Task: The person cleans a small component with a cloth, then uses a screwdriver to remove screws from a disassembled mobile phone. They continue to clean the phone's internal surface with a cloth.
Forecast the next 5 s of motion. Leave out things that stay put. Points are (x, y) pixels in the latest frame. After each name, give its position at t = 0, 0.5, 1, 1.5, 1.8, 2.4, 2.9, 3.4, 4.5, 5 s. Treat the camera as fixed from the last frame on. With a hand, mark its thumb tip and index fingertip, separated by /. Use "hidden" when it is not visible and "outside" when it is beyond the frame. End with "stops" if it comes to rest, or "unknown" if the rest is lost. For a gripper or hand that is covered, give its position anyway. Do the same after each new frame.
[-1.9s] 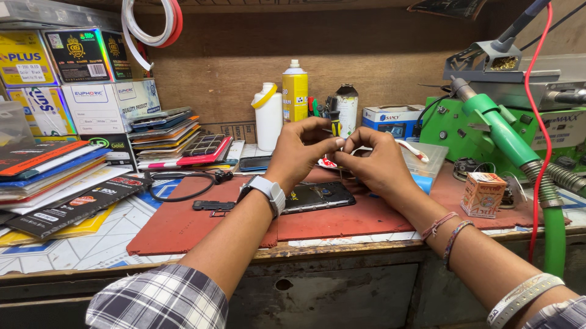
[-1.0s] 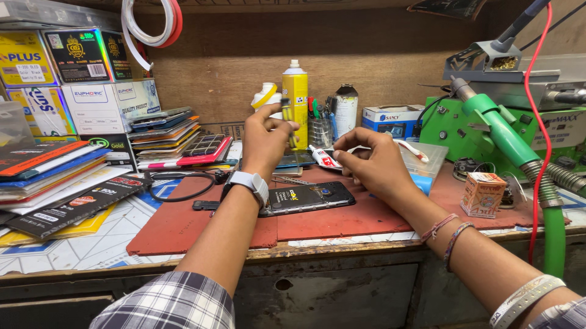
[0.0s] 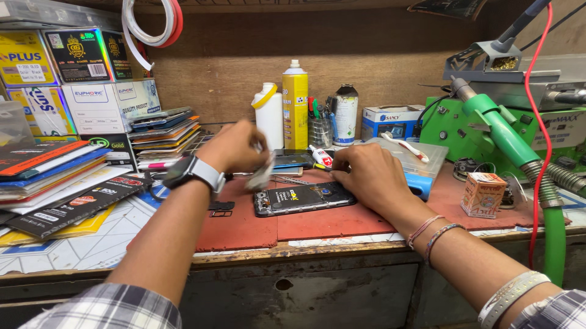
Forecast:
opened black smartphone: (304, 198) (304, 198) (305, 202) (311, 196) (330, 177) (327, 178) stops
stained white cloth: (261, 175) (331, 148) (343, 156) (344, 148) (344, 149) (341, 163) (345, 160) (344, 161) (341, 166) (343, 165)
yellow and black screwdriver: (323, 167) (350, 181) stops
left hand: (267, 156)/(267, 151) (323, 142)/(327, 141) (333, 210)/(314, 192) (336, 206)/(320, 171) (331, 202)/(315, 152) stops
right hand: (333, 173)/(336, 166) (341, 149)/(337, 140) (349, 156)/(345, 150) (350, 147)/(347, 136) (344, 149)/(343, 139) (333, 166)/(330, 155) (337, 160)/(337, 152) (339, 158)/(338, 152) (333, 168)/(334, 159) (335, 164)/(336, 156)

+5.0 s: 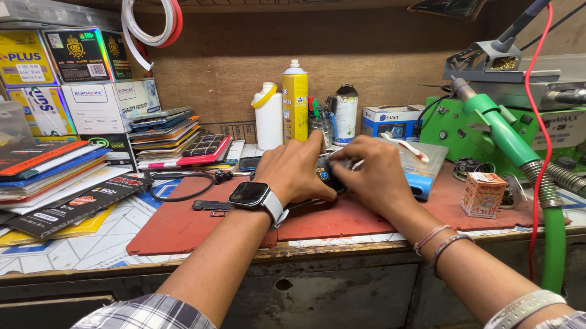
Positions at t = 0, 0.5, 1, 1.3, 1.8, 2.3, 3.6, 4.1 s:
opened black smartphone: (325, 179) (302, 190) (293, 193) (292, 192) (295, 193) stops
stained white cloth: (342, 165) (341, 162) (305, 184) (316, 195) (317, 191) (318, 175) (351, 208) (351, 208)
white and red toothbrush: (407, 147) (407, 147) (407, 147) (407, 147) (407, 147) (407, 147) (391, 137) (361, 114)
left hand: (332, 198)/(314, 150) (325, 167)/(316, 167) (299, 152)/(310, 160) (300, 152)/(309, 159) (297, 179)/(306, 165) (297, 179)/(305, 166) (294, 179)/(302, 169) (300, 179)/(306, 170)
right hand: (335, 164)/(335, 156) (338, 162)/(334, 155) (312, 198)/(304, 193) (319, 203)/(310, 199) (326, 197)/(321, 192) (328, 176)/(326, 169) (410, 150)/(407, 141) (373, 128)/(363, 129)

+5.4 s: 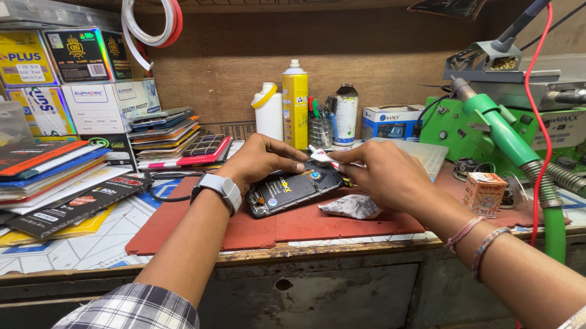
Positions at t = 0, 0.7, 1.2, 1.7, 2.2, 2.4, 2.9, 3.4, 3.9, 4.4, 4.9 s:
stained white cloth: (352, 207) (352, 207) (352, 207) (352, 207) (352, 207) (352, 207) (352, 207) (352, 207) (334, 166) (312, 169) (310, 169)
white and red toothbrush: (331, 160) (328, 159) (333, 158) (328, 159) (325, 168) (324, 167) (348, 139) (362, 149) (401, 162) stops
right hand: (347, 167)/(334, 151) (340, 166)/(324, 153) (345, 167)/(330, 153) (344, 167)/(322, 155) (347, 172)/(323, 162) (345, 174)/(323, 162) (363, 147)/(348, 139) (360, 157)/(357, 147) (329, 162)/(324, 153) (316, 175)/(318, 169) (315, 176)/(315, 170)

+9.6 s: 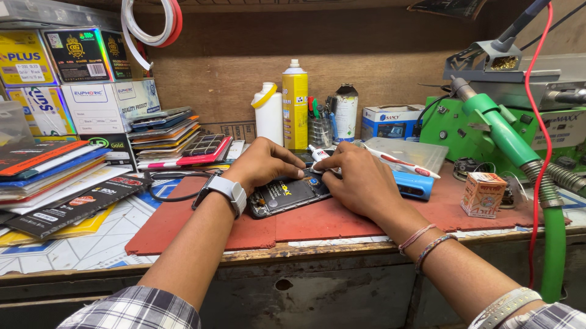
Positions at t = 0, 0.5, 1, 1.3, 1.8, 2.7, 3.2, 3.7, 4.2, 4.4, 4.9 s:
opened black smartphone: (294, 192) (294, 192) (294, 192) (293, 191) (292, 193) (292, 192) (281, 192) (279, 181) (282, 176) (282, 179) (285, 184)
stained white cloth: (316, 169) (315, 170) (318, 169) (321, 160) (315, 177) (311, 182) (309, 186) (297, 173) (285, 181) (298, 193) (284, 180)
left hand: (300, 177)/(303, 167) (300, 177)/(303, 166) (300, 177)/(303, 167) (300, 175)/(302, 165) (299, 177)/(301, 167) (298, 176)/(300, 166) (293, 172)/(299, 164) (283, 156)/(288, 153) (283, 151)/(289, 149) (285, 143)/(291, 148) (290, 132)/(293, 151)
right hand: (325, 175)/(319, 170) (326, 176)/(320, 170) (326, 175)/(320, 169) (329, 167)/(323, 165) (322, 181)/(321, 177) (323, 190)/(328, 189) (307, 195)/(299, 187) (314, 181)/(301, 174) (310, 194)/(289, 184) (306, 196)/(292, 190) (309, 191)/(292, 182)

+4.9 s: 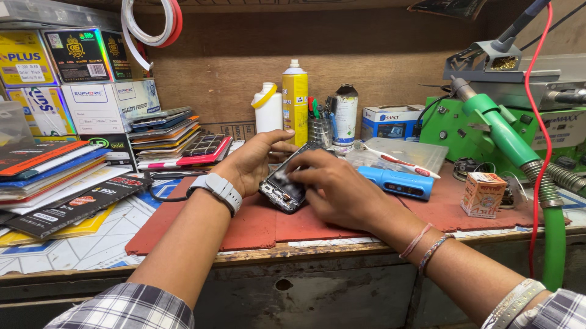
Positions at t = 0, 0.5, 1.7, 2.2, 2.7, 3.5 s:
opened black smartphone: (285, 183) (282, 190) (290, 180) (286, 182) (284, 202) (289, 206)
stained white cloth: (283, 179) (276, 169) (311, 181) (309, 192) (301, 189) (300, 188)
left hand: (290, 130)/(292, 150) (292, 127)/(285, 145) (291, 131)/(294, 153) (296, 138)/(297, 155) (293, 181)/(304, 176) (207, 213)/(224, 198)
right hand: (308, 190)/(291, 181) (299, 192)/(285, 172) (306, 189)/(313, 182) (305, 200)/(309, 194) (308, 190)/(312, 186) (306, 183)/(307, 178)

